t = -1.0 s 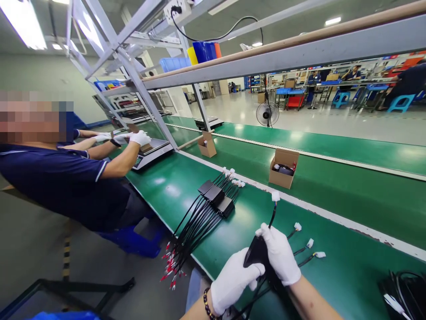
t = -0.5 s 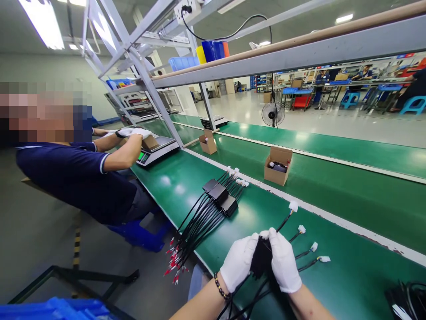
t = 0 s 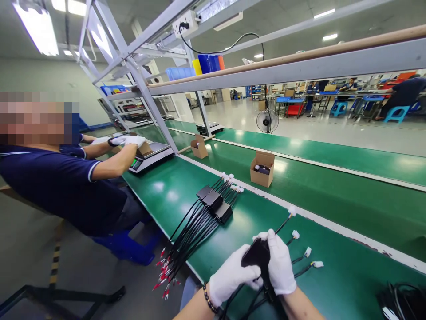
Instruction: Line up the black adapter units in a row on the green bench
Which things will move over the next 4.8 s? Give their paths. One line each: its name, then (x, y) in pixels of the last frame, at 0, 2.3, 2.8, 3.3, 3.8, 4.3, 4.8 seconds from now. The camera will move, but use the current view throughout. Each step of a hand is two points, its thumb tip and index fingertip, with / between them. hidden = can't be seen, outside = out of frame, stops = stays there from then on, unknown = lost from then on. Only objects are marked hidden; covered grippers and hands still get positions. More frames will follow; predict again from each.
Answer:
black adapter unit with cables: (257, 255) (246, 255) (224, 243) (222, 242) (218, 210) stops
right hand: (270, 232)/(260, 239) (265, 227)/(259, 225) (241, 219)/(239, 219) (238, 219)/(237, 219) (231, 193)/(231, 196) (231, 192)/(232, 194) (288, 218)/(282, 218)

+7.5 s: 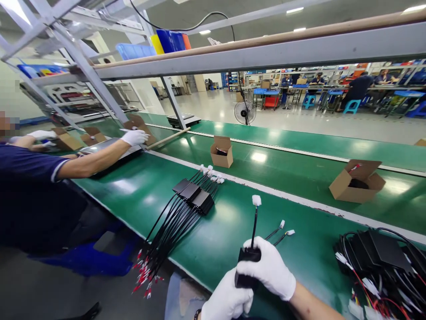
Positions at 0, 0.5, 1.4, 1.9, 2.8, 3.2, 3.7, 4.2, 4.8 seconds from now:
black adapter unit with cables: (248, 267) (250, 268) (245, 260) (251, 263) (248, 250) (252, 250) (248, 250) (235, 243) (201, 196)
left hand: (252, 297)/(253, 289) (251, 298)/(250, 293) (255, 286)/(256, 287) (247, 281)/(251, 248) (246, 269)/(252, 263) (242, 269)/(245, 246) (231, 271)/(246, 260) (217, 265)/(230, 251) (171, 230)/(177, 223)
right hand: (239, 267)/(244, 250) (258, 235)/(243, 251) (238, 283)/(243, 242) (261, 232)/(246, 243) (252, 255)/(250, 225) (266, 228)/(255, 222) (260, 225)/(253, 226) (246, 218)/(242, 219) (209, 179)/(211, 183)

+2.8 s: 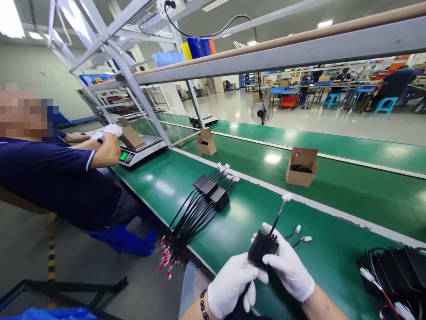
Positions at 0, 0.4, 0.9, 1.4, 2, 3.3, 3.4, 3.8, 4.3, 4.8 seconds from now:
black adapter unit with cables: (263, 250) (266, 251) (262, 250) (250, 241) (218, 192) stops
black adapter unit with cables: hidden hidden hidden (264, 253) hidden (266, 251) (266, 249) (250, 233) (231, 222) (240, 240)
left hand: (260, 269)/(266, 264) (256, 268)/(259, 246) (245, 268)/(260, 260) (232, 260)/(245, 249) (190, 221)/(196, 216) (263, 271)/(262, 246) (260, 267)/(267, 250) (246, 243)/(249, 232) (224, 231)/(229, 219) (231, 256)/(224, 230)
right hand: (268, 256)/(265, 226) (282, 230)/(270, 223) (275, 226)/(267, 227) (261, 218)/(257, 218) (226, 177)/(226, 181) (282, 215)/(276, 215) (280, 215)/(275, 216) (260, 264)/(257, 255) (261, 251)/(255, 244) (235, 260)/(242, 222)

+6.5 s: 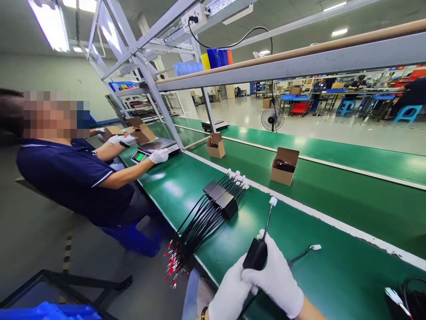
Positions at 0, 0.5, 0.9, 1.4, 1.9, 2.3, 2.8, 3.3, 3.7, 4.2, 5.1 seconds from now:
black adapter unit with cables: (255, 257) (261, 258) (265, 264) (265, 260) (264, 260) (247, 227) (241, 217) stops
black adapter unit with cables: (283, 271) (283, 271) (283, 271) (283, 271) (283, 271) (283, 271) (283, 271) (283, 271) (279, 271) (266, 258) (273, 260)
left hand: (255, 276)/(260, 262) (248, 279)/(256, 252) (254, 283)/(260, 268) (243, 283)/(261, 274) (242, 283)/(260, 274) (222, 259)/(231, 251) (217, 242)/(221, 236) (263, 290)/(259, 269) (278, 289)/(280, 284) (267, 283)/(265, 275) (266, 292)/(258, 249)
right hand: (249, 270)/(258, 233) (253, 260)/(257, 236) (278, 233)/(268, 228) (281, 230)/(274, 231) (279, 231)/(276, 236) (251, 206)/(254, 212) (245, 201)/(248, 203) (260, 203)/(261, 213) (290, 227)/(284, 231) (263, 268)/(279, 229) (293, 237)/(272, 231)

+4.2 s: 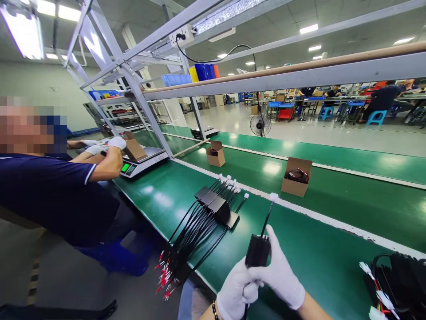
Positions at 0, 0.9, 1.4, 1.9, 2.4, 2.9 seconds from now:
black adapter unit with cables: (258, 253) (264, 255) (259, 255) (259, 262) (261, 287) (261, 270)
left hand: (259, 276)/(257, 269) (258, 285)/(250, 247) (255, 279)/(249, 249) (255, 253)/(258, 264) (264, 263)/(280, 282) (249, 248)/(268, 273)
right hand: (255, 263)/(268, 226) (281, 231)/(263, 229) (255, 252)/(258, 233) (267, 244)/(256, 243) (247, 252)/(258, 221) unknown

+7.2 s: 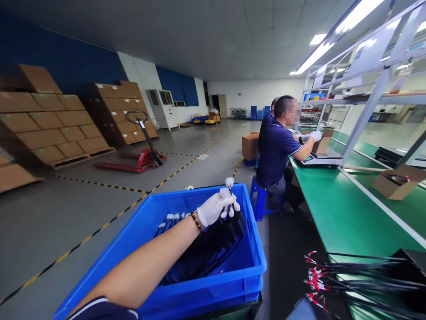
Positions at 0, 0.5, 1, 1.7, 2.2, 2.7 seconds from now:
bunch of black adapter units: (228, 231) (236, 228) hidden hidden hidden hidden
left hand: (238, 197)/(235, 203) (262, 163)/(255, 169) unknown

